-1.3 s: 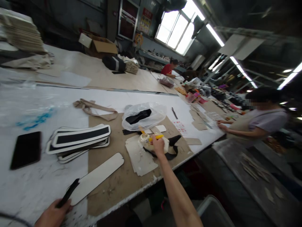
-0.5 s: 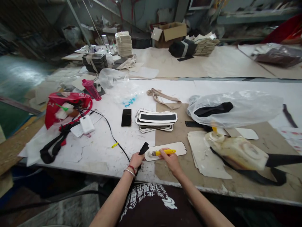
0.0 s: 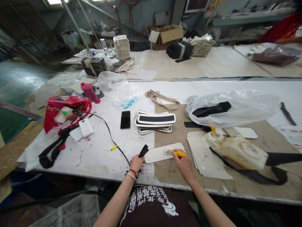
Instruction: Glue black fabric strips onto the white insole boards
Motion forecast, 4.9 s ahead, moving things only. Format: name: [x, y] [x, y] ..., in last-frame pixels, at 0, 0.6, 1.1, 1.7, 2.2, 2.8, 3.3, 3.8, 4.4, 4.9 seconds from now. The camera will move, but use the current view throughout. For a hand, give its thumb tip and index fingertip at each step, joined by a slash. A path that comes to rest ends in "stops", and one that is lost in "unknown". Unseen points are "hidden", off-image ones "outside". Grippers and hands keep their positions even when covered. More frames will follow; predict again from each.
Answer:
yellow-handled glue brush: [176, 153] [195, 153] [177, 161] [162, 161] [168, 156] [190, 153] [176, 162] [164, 163] [178, 156] [193, 154]
right hand: [174, 152]/[173, 152] [190, 153]/[189, 150] [176, 159]/[174, 155] [161, 160]/[159, 159] [165, 155]/[164, 155] [187, 153]/[185, 151] [174, 161]/[171, 158] [163, 163]/[160, 160] [177, 154]/[175, 154] [190, 153]/[188, 151]

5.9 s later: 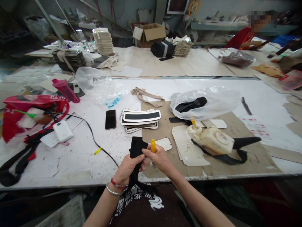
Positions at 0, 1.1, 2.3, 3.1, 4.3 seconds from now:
yellow-handled glue brush: [153, 149] [168, 143] [136, 150] [166, 141] [171, 139]
bunch of black fabric strips: [136, 150] [122, 159] [126, 151] stops
black fabric strip: hidden [166, 150] [141, 157] [148, 149] [150, 149]
left hand: [145, 154]/[145, 158] [128, 164]/[127, 166] [133, 153]/[132, 158] stops
right hand: [143, 150]/[145, 152] [163, 145]/[165, 146] [136, 153]/[138, 152] [164, 142]/[166, 143] [168, 139]/[171, 141]

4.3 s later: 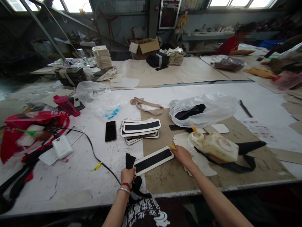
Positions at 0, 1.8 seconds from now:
yellow-handled glue brush: [174, 149] [163, 122]
white insole board: [153, 161] [137, 121]
bunch of black fabric strips: [130, 163] [119, 143]
black fabric strip: [153, 161] [140, 124]
left hand: [134, 167]/[135, 173] [117, 128]/[117, 132]
right hand: [171, 149]/[174, 151] [157, 121]/[162, 126]

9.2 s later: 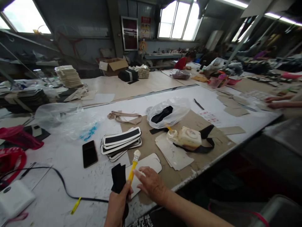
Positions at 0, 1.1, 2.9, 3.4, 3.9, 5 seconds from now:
yellow-handled glue brush: [134, 168] [120, 159] [178, 128] [188, 135] [139, 177] [158, 164]
bunch of black fabric strips: [119, 179] [72, 220] [119, 183] [119, 180] stops
left hand: [131, 179]/[131, 189] [89, 212]/outside [125, 184]/[124, 192] [125, 185]/[124, 194] [124, 186]/[124, 196] [123, 186]/[123, 196]
right hand: [140, 184]/[135, 170] [123, 164]/[121, 157] [177, 127]/[177, 130] [185, 133]/[185, 137] [138, 174]/[140, 174] [157, 166]/[155, 163]

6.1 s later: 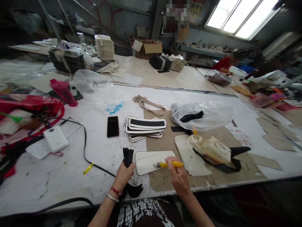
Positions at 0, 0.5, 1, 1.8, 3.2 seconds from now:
yellow-handled glue brush: [168, 165] [149, 163] [160, 168] [147, 163] [177, 158]
bunch of black fabric strips: [127, 158] [135, 161] [136, 167] [131, 163] [132, 160]
black fabric strip: hidden [142, 160] [150, 163] [154, 172] [155, 163]
left hand: [134, 163]/[132, 167] [145, 167]/[147, 176] [148, 175]/[149, 179] [136, 169]/[136, 174] [138, 165]/[138, 174]
right hand: [169, 163]/[165, 161] [141, 164]/[144, 167] [155, 155]/[155, 158] [144, 166]/[147, 167] [172, 159]/[174, 160]

